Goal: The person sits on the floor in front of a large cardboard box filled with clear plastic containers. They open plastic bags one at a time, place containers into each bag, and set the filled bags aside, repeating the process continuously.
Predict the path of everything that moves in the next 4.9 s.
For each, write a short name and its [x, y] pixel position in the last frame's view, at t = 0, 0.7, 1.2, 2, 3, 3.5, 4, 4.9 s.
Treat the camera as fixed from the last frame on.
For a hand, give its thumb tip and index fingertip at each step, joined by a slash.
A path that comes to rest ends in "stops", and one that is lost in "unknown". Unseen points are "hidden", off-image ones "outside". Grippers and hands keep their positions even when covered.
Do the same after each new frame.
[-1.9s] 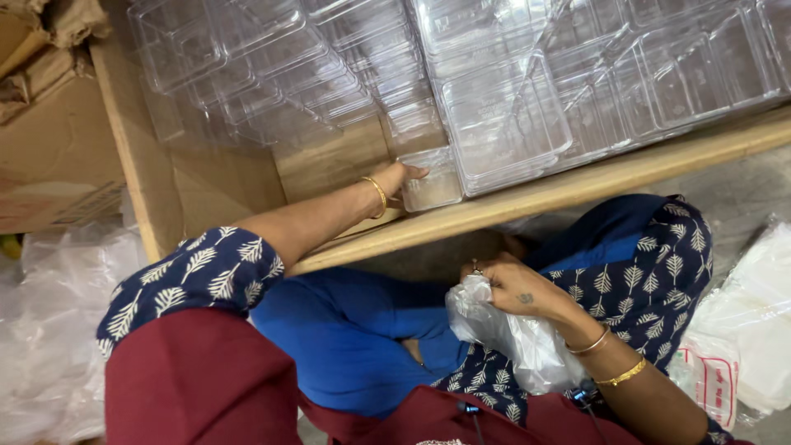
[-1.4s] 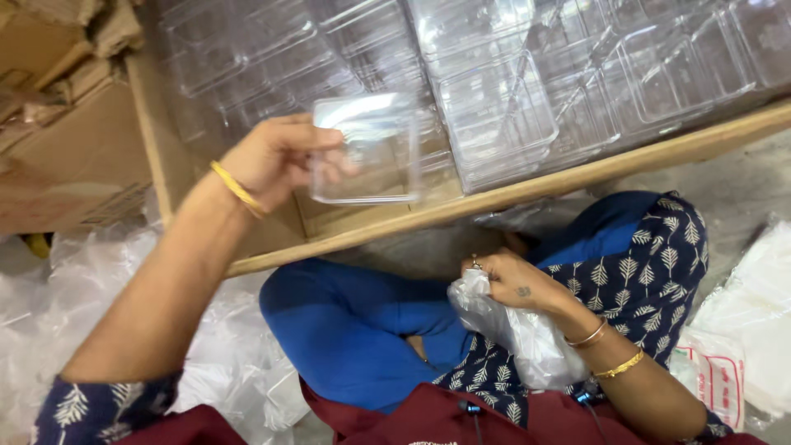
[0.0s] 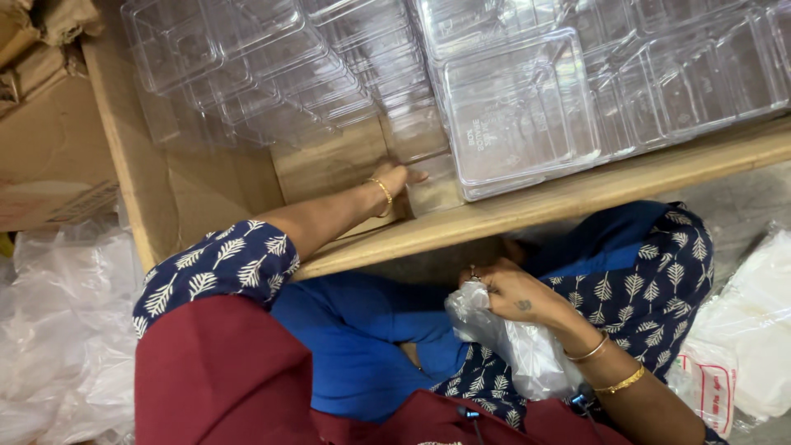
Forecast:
bunch of thin plastic bags: [513, 340] [510, 324] [508, 327] [512, 343] [517, 319] [524, 315] [518, 325] [647, 122]
clear plastic container: [433, 185] [403, 32] [488, 3] stops
clear plastic container: hidden hidden hidden [413, 141] [498, 38] [539, 77] [539, 77] [538, 32]
thin plastic bag: hidden hidden hidden hidden hidden [504, 317] [495, 338] [566, 136]
left hand: [427, 171]/[420, 177] outside [339, 16]/[335, 48] [412, 137]/[381, 140] [460, 46]/[431, 71] [498, 251]/[480, 252] [510, 295]/[495, 282] [466, 57]/[433, 48]
right hand: [467, 295]/[467, 295] [468, 283]/[472, 286] [468, 286]/[467, 287] [463, 299]/[467, 300] [484, 271]/[479, 264] [534, 250]/[549, 238] [535, 258]/[537, 249] outside

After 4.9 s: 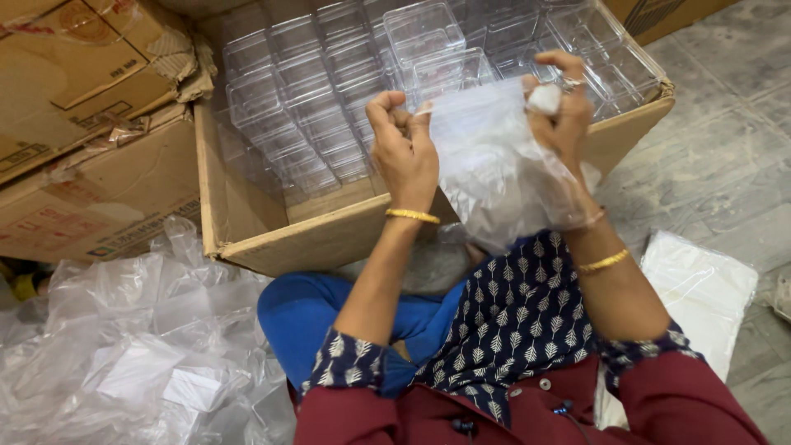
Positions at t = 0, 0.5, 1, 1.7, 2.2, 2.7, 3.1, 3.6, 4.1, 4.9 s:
bunch of thin plastic bags: [544, 155] [603, 227] [585, 228] [531, 258] [483, 275] [485, 268] [490, 259] [495, 256] [493, 256] [528, 163]
clear plastic container: [441, 110] [441, 110] [441, 110] [441, 110] [441, 110] [441, 110] [441, 110] [441, 110] [441, 110] [465, 113]
clear plastic container: [460, 89] [497, 145] [544, 307] hidden hidden hidden hidden hidden hidden hidden
thin plastic bag: [494, 161] [575, 288] [551, 290] [93, 324] hidden hidden hidden hidden hidden hidden
thin plastic bag: hidden hidden hidden hidden hidden [468, 281] [467, 279] [470, 287] [469, 287] [493, 178]
left hand: [424, 110]/[405, 106] [446, 202]/[444, 199] [535, 308]/[532, 275] [92, 343]/[73, 337] [438, 251]/[427, 218] [451, 237]/[453, 232] [450, 230]/[445, 232] [464, 229]/[454, 232] [485, 237]/[470, 231] [434, 126]/[418, 116]
right hand: [528, 86]/[541, 72] [565, 153]/[555, 152] [543, 184]/[541, 199] [539, 196]/[533, 189] [494, 219]/[488, 224] [484, 224]/[477, 217] [493, 217]/[501, 217] [488, 223]/[507, 205] [496, 206]/[493, 209] [520, 105]/[525, 104]

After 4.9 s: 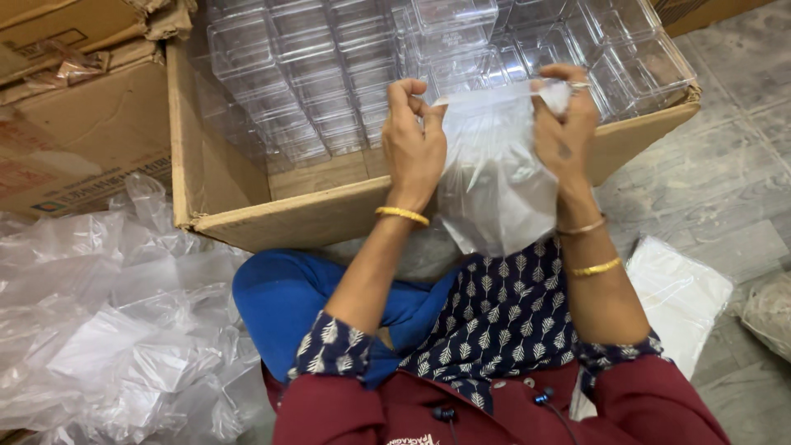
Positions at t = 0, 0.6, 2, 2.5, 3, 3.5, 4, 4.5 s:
bunch of thin plastic bags: [531, 155] [575, 211] [517, 216] [494, 257] [501, 250] [504, 246] [489, 243] [532, 216]
clear plastic container: [476, 93] [523, 150] [114, 235] hidden hidden hidden hidden hidden
thin plastic bag: [494, 167] [532, 211] [100, 242] hidden hidden hidden hidden hidden
thin plastic bag: hidden hidden hidden hidden [488, 267] [494, 269] [473, 260] [489, 225]
left hand: [440, 103]/[423, 91] [469, 173]/[465, 172] [30, 263]/[56, 252] unknown
right hand: [532, 91]/[536, 90] [607, 123]/[562, 116] [536, 193]/[545, 158] [500, 197]/[511, 189] [502, 192]/[512, 184] [510, 181]/[510, 182] [511, 170]/[510, 170] [555, 159]/[572, 164]

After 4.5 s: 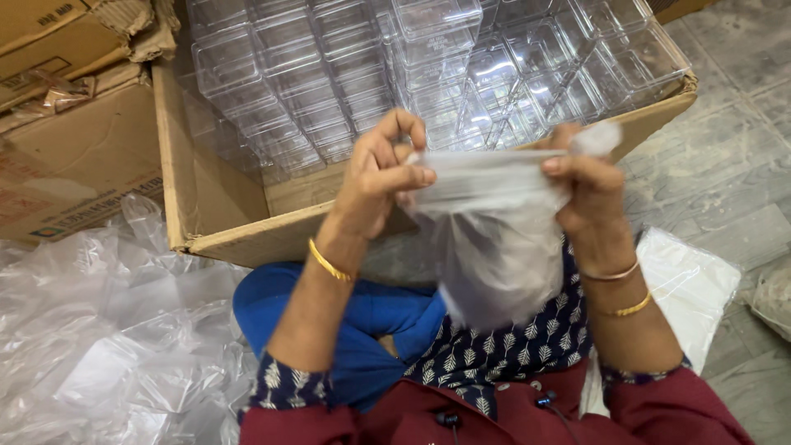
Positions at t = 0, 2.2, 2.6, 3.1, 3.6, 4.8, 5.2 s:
bunch of thin plastic bags: [531, 216] [523, 244] [507, 247] [509, 231] [497, 237] [568, 190] [576, 174]
clear plastic container: hidden [430, 38] [430, 38] [430, 38] [430, 38] [513, 91] [558, 290]
thin plastic bag: hidden hidden [493, 266] [497, 256] [491, 250] [541, 159] [551, 268]
right hand: [551, 157]/[569, 161] [502, 190]/[509, 181] [493, 188]/[505, 182] [524, 163]/[507, 166] [531, 149]/[515, 165] [550, 110]/[536, 120] [538, 143]/[531, 151]

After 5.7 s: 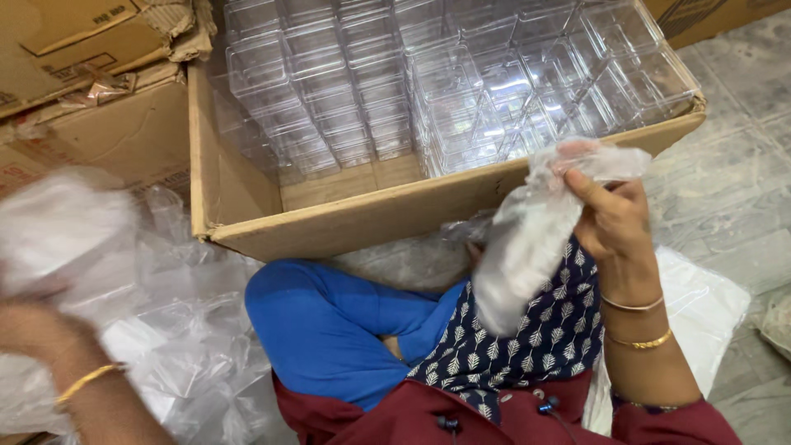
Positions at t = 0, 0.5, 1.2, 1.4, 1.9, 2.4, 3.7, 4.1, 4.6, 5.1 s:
bunch of thin plastic bags: [538, 229] [533, 252] [527, 249] [536, 232] [546, 217] [598, 285] [514, 234] [508, 243] [515, 251] [513, 243]
clear plastic container: hidden hidden [463, 129] [463, 129] [474, 137] [570, 196] hidden hidden hidden hidden
thin plastic bag: hidden hidden [478, 257] [495, 241] [480, 187] [577, 271] hidden hidden hidden hidden
thin plastic bag: hidden hidden hidden hidden hidden hidden hidden [490, 266] [520, 281] [505, 278]
right hand: [566, 173]/[569, 145] [550, 174]/[555, 170] [550, 184]/[552, 202] [545, 177]/[564, 185] [521, 132]/[514, 117] [635, 202]/[594, 188] [522, 204]/[524, 174] [499, 205]/[511, 204] [517, 198]/[534, 188] [523, 187]/[526, 181]

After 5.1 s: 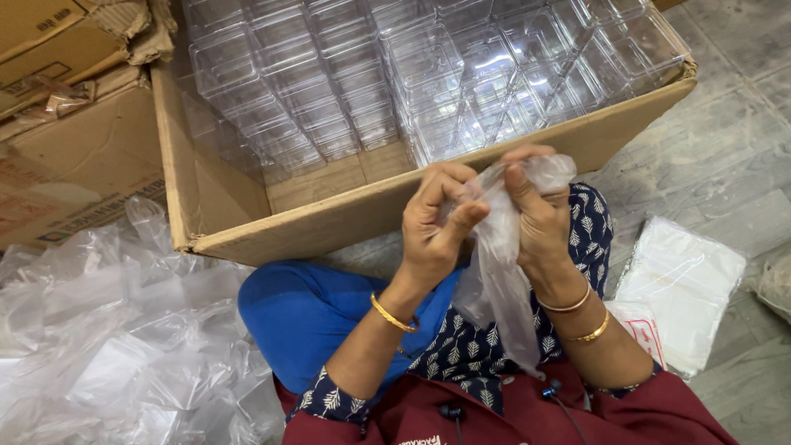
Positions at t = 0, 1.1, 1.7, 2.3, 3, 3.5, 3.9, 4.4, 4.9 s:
bunch of thin plastic bags: [507, 229] [569, 120] [626, 219] [598, 179] [541, 203] [552, 211] [565, 237] [558, 244] [556, 252]
clear plastic container: [423, 56] [440, 81] [532, 138] [569, 319] hidden hidden hidden hidden hidden
thin plastic bag: [501, 266] [460, 106] [569, 217] [570, 301] hidden hidden hidden hidden hidden
left hand: [478, 202]/[468, 206] [401, 70]/[399, 72] [467, 158]/[468, 154] [525, 292]/[541, 260] outside/[15, 383] [18, 319]/[25, 316] [346, 133]/[349, 131] [435, 140]/[418, 157] [483, 136]/[464, 146]
right hand: [513, 170]/[515, 164] [476, 80]/[491, 31] [618, 105]/[575, 112] [550, 175]/[537, 196] [537, 180]/[529, 146] [532, 169]/[537, 156] [546, 184]/[555, 184] [536, 203]/[544, 204] [530, 210]/[538, 211]

